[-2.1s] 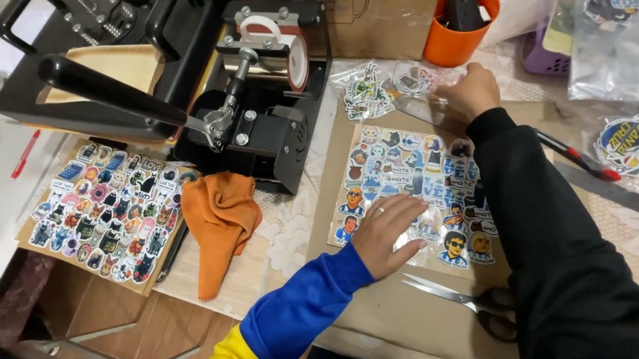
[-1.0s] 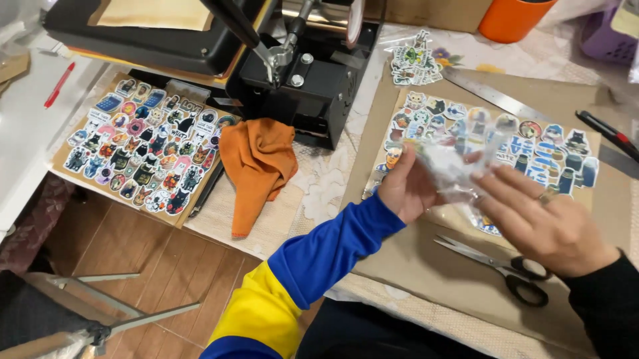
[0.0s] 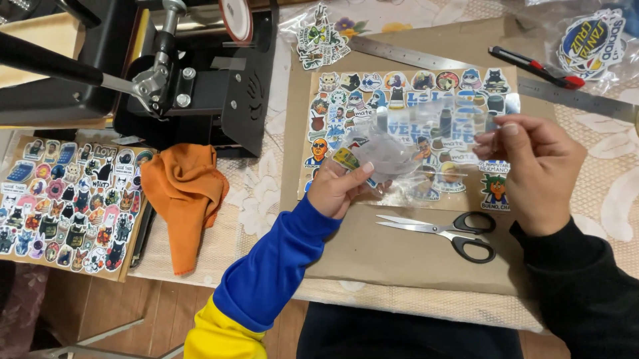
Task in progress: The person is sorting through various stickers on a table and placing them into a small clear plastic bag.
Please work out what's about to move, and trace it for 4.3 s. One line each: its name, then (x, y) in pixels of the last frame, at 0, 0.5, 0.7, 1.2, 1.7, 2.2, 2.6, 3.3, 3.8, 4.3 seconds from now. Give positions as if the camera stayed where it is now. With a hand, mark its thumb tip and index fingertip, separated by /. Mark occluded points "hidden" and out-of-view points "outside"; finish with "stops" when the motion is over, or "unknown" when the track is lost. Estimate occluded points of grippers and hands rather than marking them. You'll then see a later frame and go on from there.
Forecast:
small clear plastic bag: (414, 155) (273, 88) (299, 101) (412, 239) (405, 210) (313, 106) (308, 101) (312, 115) (317, 125) (431, 167)
stack of loose assorted stickers: (377, 158) (257, 112) (279, 120) (400, 207) (372, 186) (285, 114) (281, 112) (281, 114) (288, 117) (377, 175)
left hand: (371, 167)/(380, 161) (257, 123)/(237, 92) (276, 129)/(258, 98) (393, 209)/(399, 171) (369, 192)/(367, 159) (281, 127)/(287, 120) (275, 125)/(282, 114) (272, 125)/(286, 108) (283, 126)/(280, 103) (377, 189)/(384, 169)
right hand: (507, 122)/(496, 122) (617, 95)/(607, 86) (603, 107)/(611, 111) (450, 258)/(467, 239) (543, 241)/(510, 225) (530, 171)/(511, 188) (477, 157)/(482, 147) (452, 184)/(458, 144) (510, 166)/(536, 135) (471, 211)/(511, 137)

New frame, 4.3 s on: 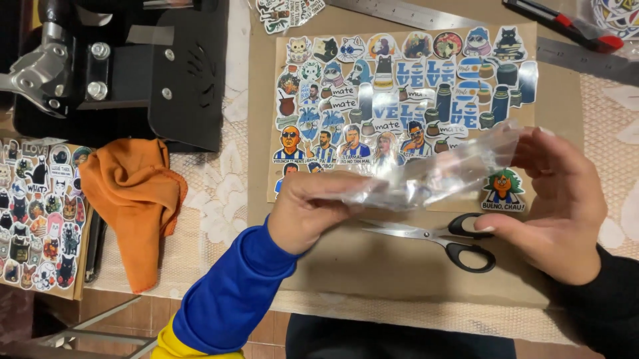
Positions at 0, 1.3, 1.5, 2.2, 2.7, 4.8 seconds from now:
small clear plastic bag: (434, 177) (427, 164) (527, 153) (401, 251) (479, 278) hidden
stack of loose assorted stickers: (364, 191) (401, 186) (520, 216) (524, 255) (527, 279) hidden
left hand: (365, 209)/(374, 184) (398, 218)/(406, 200) (376, 205)/(387, 181) (351, 213)/(339, 211) (383, 263)/(358, 254) unknown
right hand: (482, 228)/(543, 138) (490, 163)/(501, 145) (529, 87)/(548, 80) (551, 259)/(489, 262) outside/(585, 253) unknown

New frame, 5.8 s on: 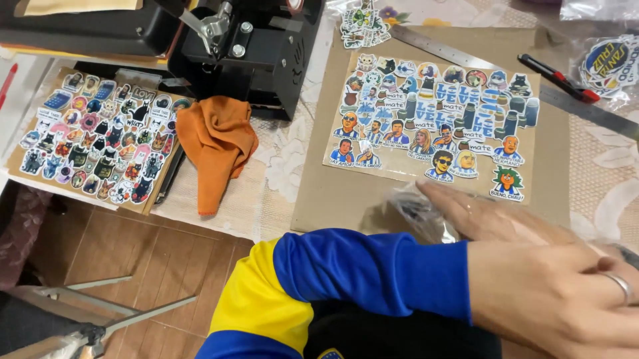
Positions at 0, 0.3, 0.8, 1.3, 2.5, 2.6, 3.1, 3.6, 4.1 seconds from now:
small clear plastic bag: (434, 214) (500, 208) (505, 160) (497, 178) (496, 175) (492, 174) (462, 140) (390, 76) (375, 68)
stack of loose assorted stickers: (414, 207) (451, 163) (432, 147) (446, 165) (461, 166) (459, 167) (531, 149) (581, 129) (552, 158)
left hand: (623, 319)/(608, 333) (430, 158)/(428, 94) (427, 143)/(433, 125) (442, 165)/(443, 145) (437, 153)/(448, 136) (439, 154)/(445, 135) (408, 129)/(417, 88) (356, 93)/(333, 48) (354, 94)/(319, 38)
right hand: (603, 213)/(600, 159) (481, 218)/(485, 128) (526, 158)/(480, 118) (455, 173)/(461, 155) (470, 159)/(459, 151) (464, 165)/(455, 153) (530, 145)/(517, 127) (596, 141)/(578, 129) (531, 169)/(556, 142)

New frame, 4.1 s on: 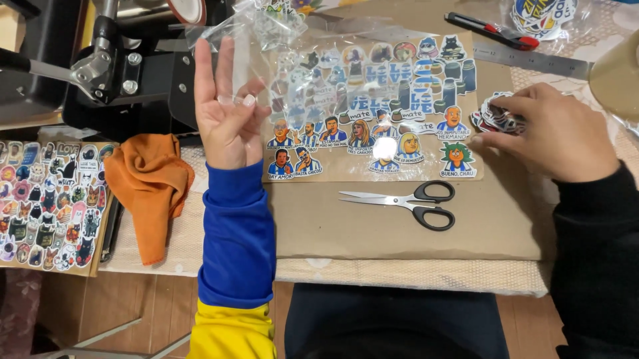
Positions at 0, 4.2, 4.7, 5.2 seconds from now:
left hand: (258, 100)/(201, 47) (247, 82)/(291, 110) outside/(632, 339) (470, 272)/(458, 260)
right hand: (479, 134)/(501, 97) (393, 91)/(414, 120) unknown

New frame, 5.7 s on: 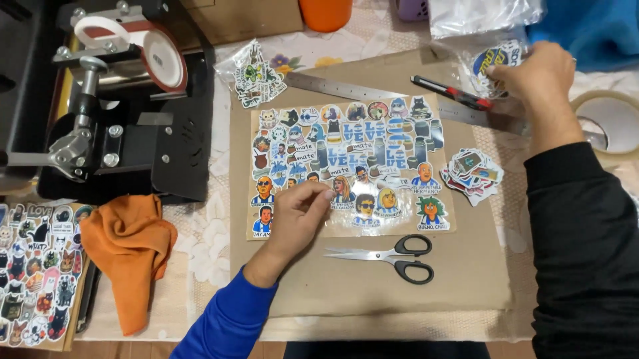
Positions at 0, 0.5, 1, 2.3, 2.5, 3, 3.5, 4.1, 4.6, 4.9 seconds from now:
stack of loose assorted stickers: (472, 176) (472, 176) (472, 176) (472, 176) (472, 176) (472, 176) (472, 176) (472, 176) (476, 152) (472, 153)
clear bag of logo stickers (Santa Cruz, Adidas): (496, 68) (514, 75) (340, 240) (378, 230) (381, 224) (463, 143) (505, 93) stops
left hand: (330, 192)/(332, 199) (328, 188)/(331, 193) (334, 219)/(359, 186) (339, 223)/(342, 240) (334, 217)/(336, 235) (292, 202)/(290, 209) (259, 182)/(268, 185) (373, 251)/(360, 236) (376, 258)/(357, 247) (378, 256)/(359, 247)
right hand: (486, 67)/(532, 63) (536, 50)/(548, 60) (384, 244)/(386, 244) (435, 189)/(396, 196) (434, 183)/(400, 182) (515, 135)/(477, 108) (552, 74)/(553, 90) (426, 210)/(419, 189) (473, 169)/(471, 131) (467, 195)/(467, 136)

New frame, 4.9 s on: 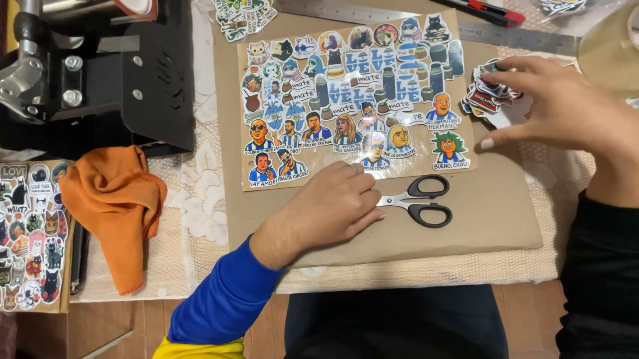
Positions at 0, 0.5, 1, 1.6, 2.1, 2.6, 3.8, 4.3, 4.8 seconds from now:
stack of loose assorted stickers: (494, 93) (501, 80) (372, 165) (360, 168) (360, 174) (366, 179) (335, 183) (341, 179) (340, 182)
brown sheet of blue mate and character stickers: (353, 102) (353, 102) (353, 102) (358, 102) (363, 93) (346, 18) (326, 53) stops
left hand: (386, 214)/(364, 205) (386, 208)/(368, 201) (332, 134)/(374, 127) (357, 152)/(363, 133) (363, 157)/(371, 140) (369, 165)/(380, 156) (361, 186)/(361, 167) (361, 184)/(361, 155) (360, 184)/(359, 134)
right hand: (486, 142)/(487, 75) (512, 94)/(503, 74) (388, 168)/(377, 146) (454, 66)/(473, 37) (454, 37)/(454, 29) outside (363, 163)/(367, 149) (368, 160)/(371, 141) (369, 153)/(369, 148)

